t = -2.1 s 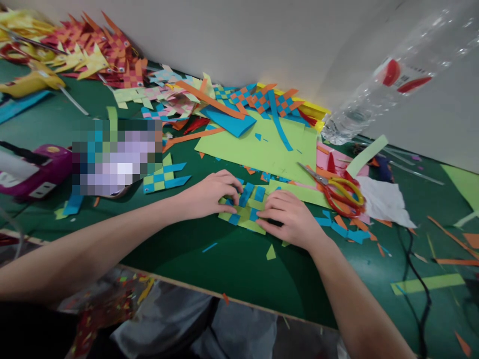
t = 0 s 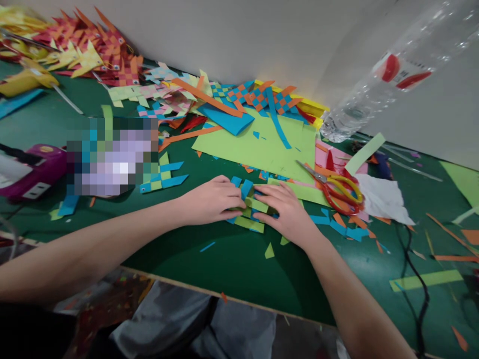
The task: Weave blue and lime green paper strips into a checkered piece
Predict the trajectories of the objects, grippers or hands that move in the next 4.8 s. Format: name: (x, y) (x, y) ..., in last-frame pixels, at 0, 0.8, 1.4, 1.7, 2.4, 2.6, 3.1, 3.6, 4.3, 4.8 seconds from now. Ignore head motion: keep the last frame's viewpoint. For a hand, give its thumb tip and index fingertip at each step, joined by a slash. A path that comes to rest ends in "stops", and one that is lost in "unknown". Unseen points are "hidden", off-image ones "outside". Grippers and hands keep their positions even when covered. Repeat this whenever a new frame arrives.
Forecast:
left hand: (242, 212)/(244, 209) (241, 210)/(243, 209) (241, 206)/(241, 207) (240, 203)/(237, 205) (242, 211)/(243, 211) (243, 212)/(244, 211) (242, 215)/(239, 214) (241, 217)/(240, 216) (225, 208)/(232, 195) (220, 207)/(224, 193)
right hand: (253, 215)/(252, 199) (262, 217)/(259, 214) (261, 214)/(247, 211) (260, 216)/(243, 211) (258, 214)/(245, 211) (258, 214)/(247, 213) (259, 214)/(245, 208) (259, 214)/(244, 206) (259, 214)/(258, 198) (258, 214)/(257, 198)

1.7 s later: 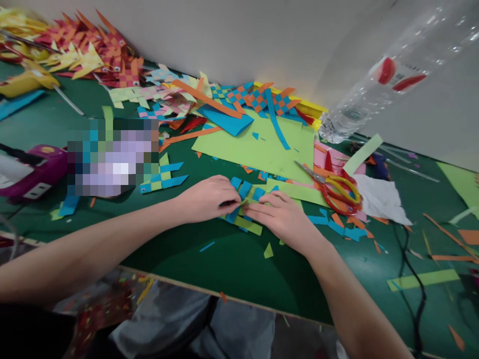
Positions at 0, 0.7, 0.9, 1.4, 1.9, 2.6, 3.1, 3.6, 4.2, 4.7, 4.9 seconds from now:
left hand: (240, 203)/(237, 205) (241, 211)/(242, 211) (242, 212)/(243, 211) (241, 215)/(238, 214) (240, 217)/(239, 216) (225, 208)/(231, 196) (219, 207)/(223, 193) (223, 204)/(225, 200) (224, 205)/(227, 204) (224, 205)/(223, 204) (222, 203)/(224, 199)
right hand: (258, 216)/(242, 211) (257, 214)/(245, 211) (257, 214)/(246, 213) (258, 214)/(244, 208) (258, 214)/(243, 206) (258, 215)/(257, 198) stops

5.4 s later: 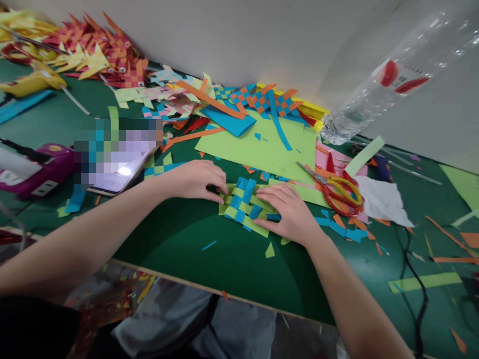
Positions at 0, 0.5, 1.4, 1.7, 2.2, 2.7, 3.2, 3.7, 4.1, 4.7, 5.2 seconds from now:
blue and lime green woven paper piece: (243, 203) (244, 204) (249, 206) (250, 206) (249, 206) (251, 207) (255, 209) stops
left hand: (223, 202)/(224, 195) (228, 203)/(227, 197) (229, 208)/(232, 207) (230, 209)/(232, 209) (230, 209)/(230, 211) (238, 207)/(235, 207) (240, 243)/(260, 227) (238, 241)/(257, 225) (241, 235)/(263, 213) (238, 236)/(259, 218) (237, 234)/(257, 217)
right hand: (256, 222)/(256, 198) (254, 220)/(255, 198) (268, 215)/(265, 219) (271, 215)/(266, 221) (267, 216)/(257, 218) (265, 220)/(269, 215) (265, 222)/(270, 216) (269, 222)/(280, 214) (263, 211)/(263, 198) (267, 212)/(268, 211) (270, 208)/(274, 209)

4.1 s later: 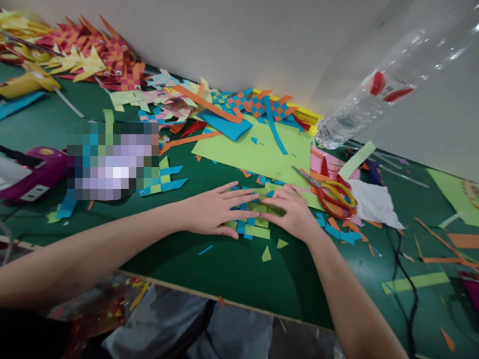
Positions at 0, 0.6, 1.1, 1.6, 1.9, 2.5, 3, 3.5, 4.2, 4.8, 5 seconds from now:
left hand: (238, 238)/(259, 216) (235, 240)/(256, 222) (234, 238)/(254, 221) (236, 231)/(257, 204) (233, 248)/(252, 230) (231, 250)/(255, 231) (236, 198)/(247, 185) (240, 235)/(258, 196) (235, 199)/(215, 205) (246, 214)/(231, 213) (247, 219)/(236, 212)
right hand: (260, 215)/(260, 202) (264, 215)/(265, 214) (267, 211)/(270, 213) (262, 220)/(260, 216) (260, 219)/(263, 231) (267, 217)/(283, 233) (259, 226)/(263, 219) (253, 238)/(257, 204) (256, 229)/(256, 215) (251, 237)/(254, 217) (251, 235)/(254, 215)

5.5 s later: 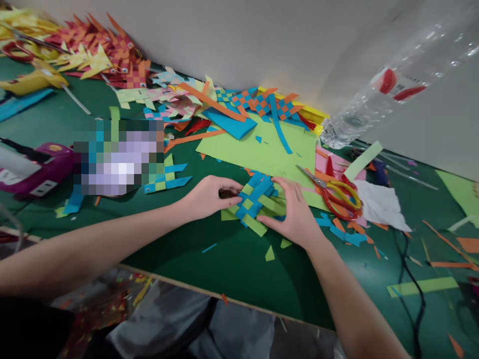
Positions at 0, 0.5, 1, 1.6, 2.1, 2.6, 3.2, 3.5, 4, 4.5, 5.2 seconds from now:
blue and lime green woven paper piece: (254, 199) (258, 188) (246, 190) (241, 185) (246, 191) (256, 209) (252, 211) (250, 204) (240, 190) (232, 175) (234, 187)
left hand: (244, 200)/(246, 195) (246, 194)/(246, 186) (249, 202)/(249, 196) (247, 193)/(246, 185) (248, 198)/(247, 193) (255, 220)/(260, 210) (254, 219)/(257, 210) (251, 200)/(250, 198) (244, 186)/(238, 178) (236, 172)/(233, 164) (239, 181)/(233, 176)
right hand: (259, 217)/(271, 181) (268, 200)/(270, 195) (260, 207)/(268, 222) (257, 212)/(261, 220) (260, 213)/(267, 189) (272, 210)/(272, 206) (268, 216)/(264, 212) (260, 216)/(262, 197) (259, 208)/(262, 215) (292, 165)/(271, 174) (255, 195)/(250, 192)

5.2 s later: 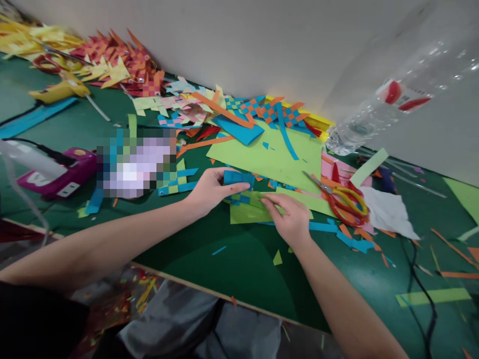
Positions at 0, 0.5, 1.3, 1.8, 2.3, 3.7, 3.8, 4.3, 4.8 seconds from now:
blue and lime green woven paper piece: (244, 191) (252, 196) (259, 209) (255, 222) (255, 223) (256, 215) (256, 218) (251, 189) (247, 194)
left hand: (250, 186)/(243, 181) (256, 195)/(253, 185) (258, 200)/(251, 205) (261, 206)/(259, 204) (258, 202)/(255, 197) (259, 202)/(258, 190) (260, 209)/(258, 204) (250, 182)/(248, 178) (255, 195)/(248, 192)

